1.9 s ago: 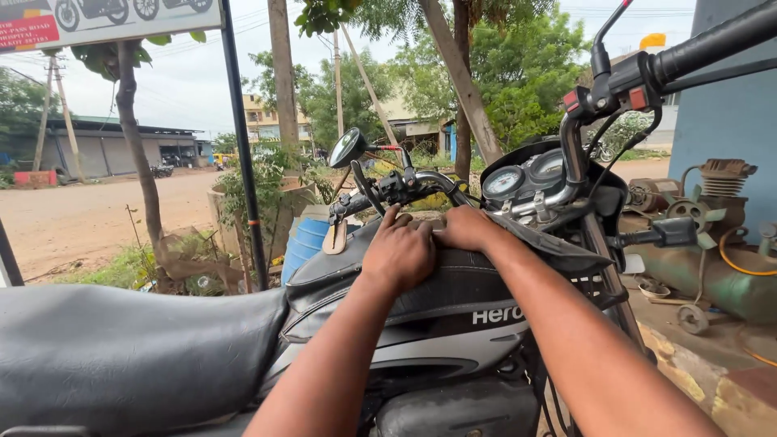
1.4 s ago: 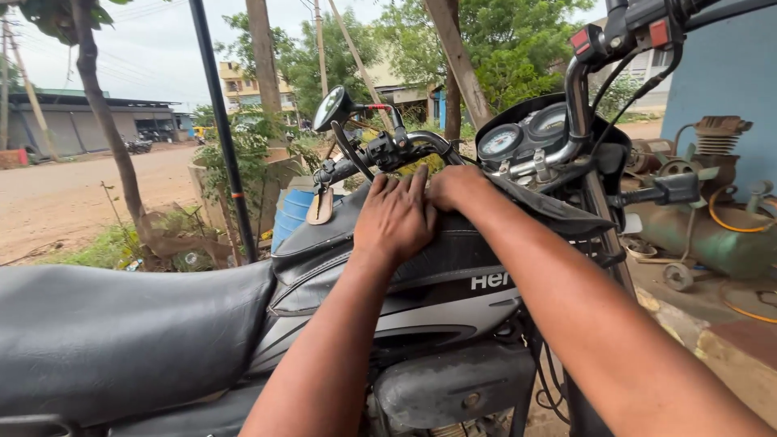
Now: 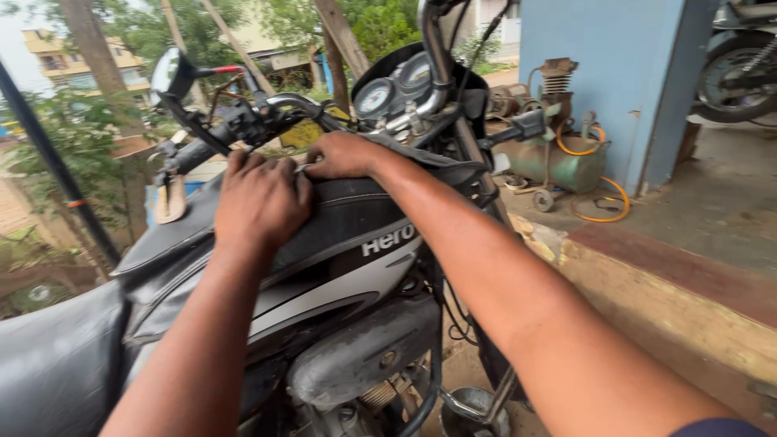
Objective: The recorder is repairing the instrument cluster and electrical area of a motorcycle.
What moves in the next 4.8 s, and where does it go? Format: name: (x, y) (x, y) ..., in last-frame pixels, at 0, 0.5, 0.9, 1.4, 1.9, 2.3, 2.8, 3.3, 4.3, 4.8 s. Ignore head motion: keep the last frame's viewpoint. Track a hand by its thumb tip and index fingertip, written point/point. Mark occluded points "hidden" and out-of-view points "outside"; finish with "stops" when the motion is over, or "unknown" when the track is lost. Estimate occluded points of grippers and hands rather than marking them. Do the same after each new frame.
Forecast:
round metal fuel cap: hidden hidden hidden hidden (315, 140) (347, 119) (320, 156) (321, 157) (324, 163) (327, 163)
left hand: (304, 178)/(290, 178) (305, 181)/(293, 179) (306, 181)/(278, 199) (311, 176)/(286, 184) (305, 169)/(288, 145) (291, 163)/(287, 134) (296, 134)/(290, 121) (296, 135)/(291, 128) stops
right hand: (308, 175)/(311, 164) (309, 177)/(331, 168) (300, 178)/(324, 168) (310, 178)/(314, 164) (307, 145)/(309, 135) (353, 88)/(329, 116) (321, 154)/(310, 144) (314, 165)/(304, 147) (319, 171)/(306, 165) (324, 175)/(311, 163)

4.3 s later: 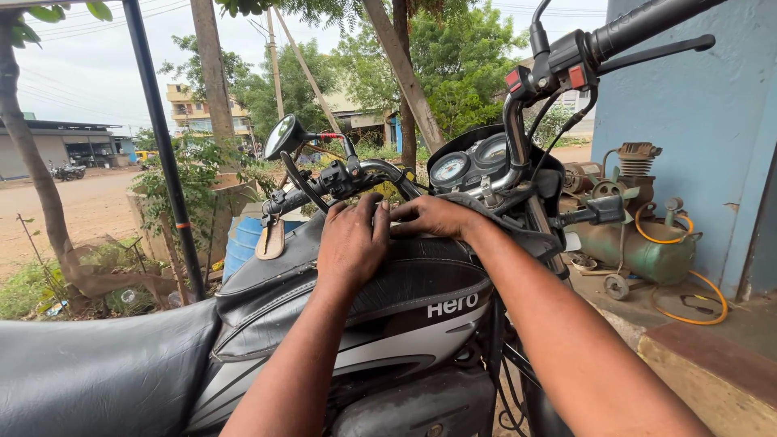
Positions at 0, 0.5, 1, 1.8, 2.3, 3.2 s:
right hand: (392, 232)/(380, 225) (395, 237)/(385, 223) (396, 235)/(387, 225) (394, 230)/(389, 218) (407, 203)/(405, 200) (402, 211)/(424, 228)

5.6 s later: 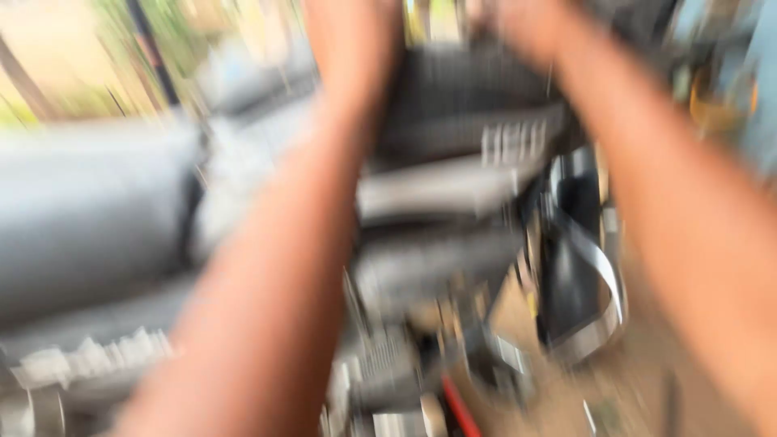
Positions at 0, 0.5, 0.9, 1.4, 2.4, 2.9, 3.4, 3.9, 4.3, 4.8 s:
black hinged fuel tank lid: hidden outside outside (444, 7) (433, 4) (432, 6) (429, 10) stops
black tank cover flap: hidden outside outside outside outside outside outside outside (568, 2) (562, 8)
left hand: outside outside (414, 21)/(408, 3) (417, 13)/(407, 17) (412, 17)/(403, 21) (410, 19)/outside (402, 22)/(388, 13) (399, 25)/(378, 13) (398, 23)/(376, 17) (396, 24)/(375, 20)
right hand: (464, 42)/(469, 48) outside outside outside/(479, 15) outside/(470, 19) outside outside/(485, 26) outside/(474, 30) outside/(464, 27) outside/(460, 26)

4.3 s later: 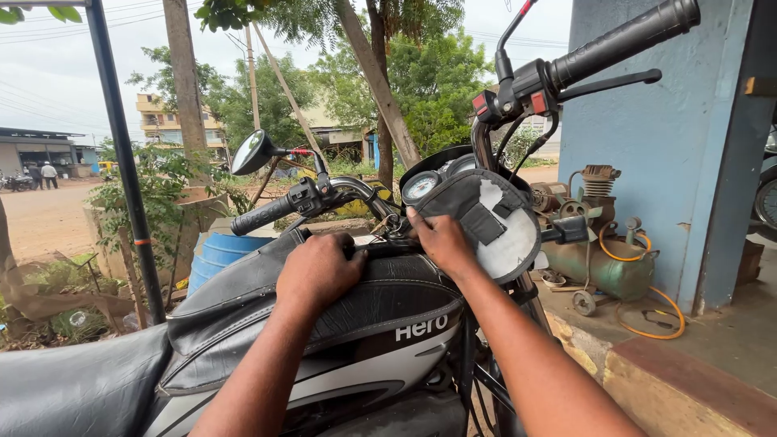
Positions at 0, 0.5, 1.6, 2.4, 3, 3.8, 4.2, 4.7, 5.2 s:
black hinged fuel tank lid: (384, 246) (383, 247) (379, 246) (376, 239) (278, 198) stops
keys with tan fob: (390, 227) (390, 227) (378, 225) (249, 209) stops
black tank cover flap: (486, 223) (483, 225) (483, 230) (484, 225) (476, 236) stops
left hand: (365, 256)/(349, 250) (364, 256)/(348, 250) (362, 256)/(348, 248) (362, 251)/(340, 247) (315, 223)/(301, 243) (306, 224)/(292, 245) stops
right hand: (409, 212)/(416, 240) (412, 219)/(413, 238) (390, 216)/(393, 215) (405, 190)/(417, 215) (406, 200)/(399, 200) (407, 245)/(391, 240) (404, 249)/(389, 245) (408, 249)/(392, 243) (411, 247)/(398, 239)

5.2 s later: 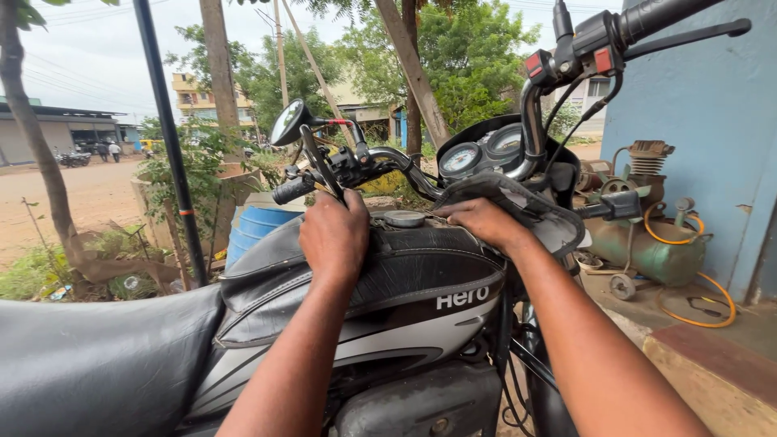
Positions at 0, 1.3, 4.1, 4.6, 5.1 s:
black hinged fuel tank lid: (321, 164) (317, 165) hidden (341, 183) (345, 185)
long green-handled screwdriver: hidden hidden outside (733, 358) (436, 69)

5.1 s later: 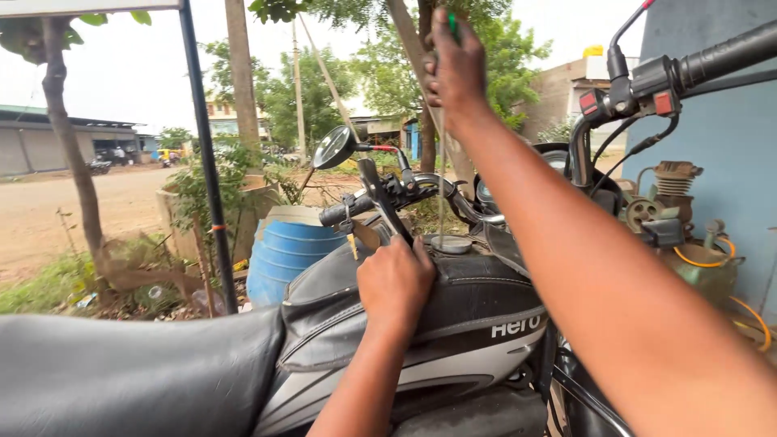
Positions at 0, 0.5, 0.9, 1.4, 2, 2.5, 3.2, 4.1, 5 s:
long green-handled screwdriver: (444, 121) (430, 143) (431, 143) (422, 144) (403, 141) (422, 146) (427, 152) (415, 137) (435, 134)
right hand: (438, 14)/(428, 38) (431, 36)/(423, 62) (430, 32)/(420, 61) (433, 34)/(417, 68) (382, 52)/(383, 65) (416, 48)/(418, 64) (430, 34)/(426, 68) (394, 30)/(400, 55) (443, 25)/(441, 53)

